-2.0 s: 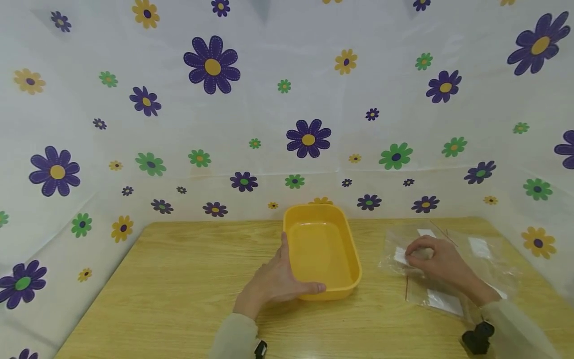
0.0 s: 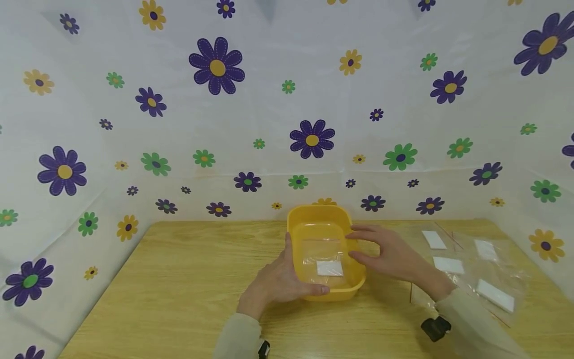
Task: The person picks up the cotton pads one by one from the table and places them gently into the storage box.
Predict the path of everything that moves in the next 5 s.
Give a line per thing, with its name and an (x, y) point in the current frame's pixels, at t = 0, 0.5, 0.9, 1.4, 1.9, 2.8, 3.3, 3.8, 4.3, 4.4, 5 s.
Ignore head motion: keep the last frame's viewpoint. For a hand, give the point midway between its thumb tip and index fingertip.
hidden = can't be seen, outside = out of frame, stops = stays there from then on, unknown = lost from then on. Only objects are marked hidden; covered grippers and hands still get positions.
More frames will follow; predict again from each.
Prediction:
cotton pad in clear zip bag: (434, 239) (434, 239) (434, 239) (433, 240) (430, 240) (418, 235) (392, 229) (357, 229) (330, 230) (328, 230) (324, 232)
right hand: (349, 245) (392, 230) (411, 225) (417, 238) (418, 242) (414, 235) (393, 230) (364, 231) (340, 234) (338, 235) (332, 234)

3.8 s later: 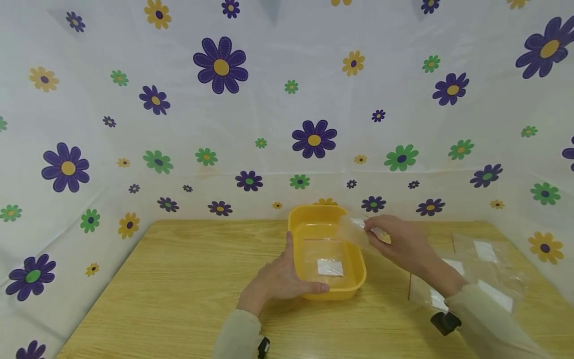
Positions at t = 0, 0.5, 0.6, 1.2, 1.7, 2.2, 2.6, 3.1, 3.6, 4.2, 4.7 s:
cotton pad in clear zip bag: (358, 228) (332, 230) (329, 230) (325, 232) (327, 239) stops
right hand: (365, 231) (341, 234) (339, 234) (333, 234) (357, 233) (405, 237) (431, 249) (453, 261) (472, 270) (493, 270) (488, 279)

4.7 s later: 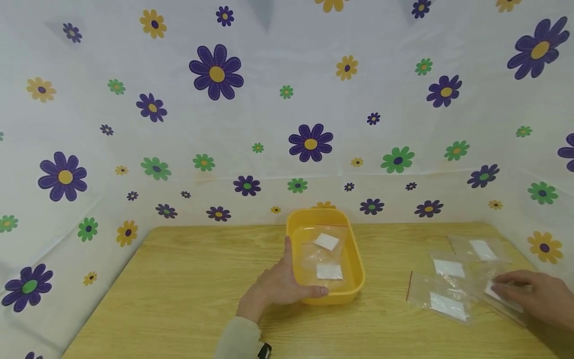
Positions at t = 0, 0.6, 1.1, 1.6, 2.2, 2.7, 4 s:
cotton pad in clear zip bag: (502, 295) (488, 287) (468, 273) (457, 262) (412, 252) (378, 248) (325, 257)
right hand: (488, 280) (476, 272) (463, 257) (452, 246) (405, 238) (374, 235) (323, 245)

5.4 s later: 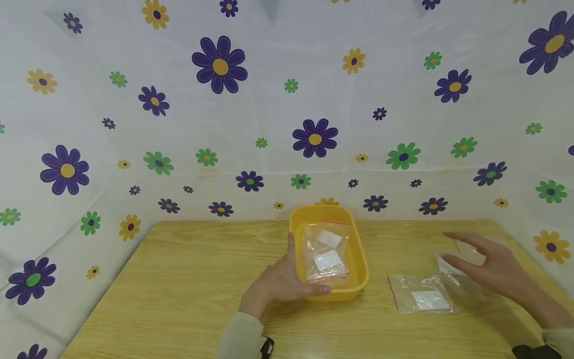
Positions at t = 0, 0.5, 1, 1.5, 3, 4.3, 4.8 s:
cotton pad in clear zip bag: (452, 267) (452, 267) (456, 273) (456, 272) (401, 242) (335, 246) (325, 250)
right hand: (440, 243) (453, 267) (454, 277) (457, 277) (406, 247) (342, 250) (331, 253)

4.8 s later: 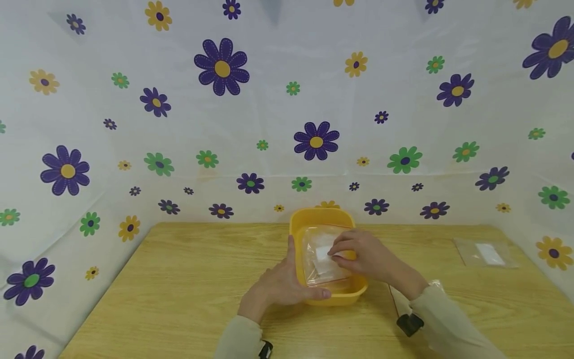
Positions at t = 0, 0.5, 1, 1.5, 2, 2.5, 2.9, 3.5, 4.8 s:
right hand: (332, 257) (325, 264) (330, 257) (369, 246) (402, 239) (433, 237) (453, 240) (474, 240) (475, 253)

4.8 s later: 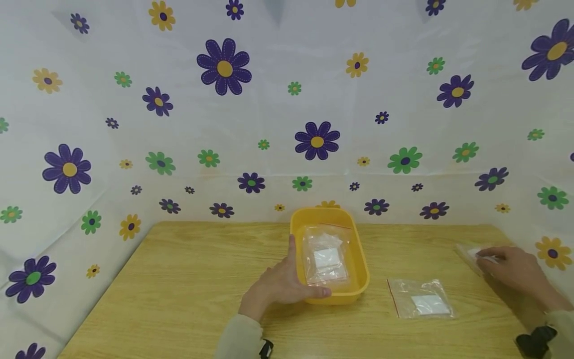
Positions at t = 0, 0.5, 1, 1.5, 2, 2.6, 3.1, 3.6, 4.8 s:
cotton pad in clear zip bag: (480, 257) (476, 258) (474, 258) (458, 251) (430, 247) (401, 246) (378, 243) (350, 246) (322, 255)
right hand: (475, 253) (474, 255) (474, 257) (455, 251) (431, 249) (404, 248) (384, 246) (357, 250) (328, 263)

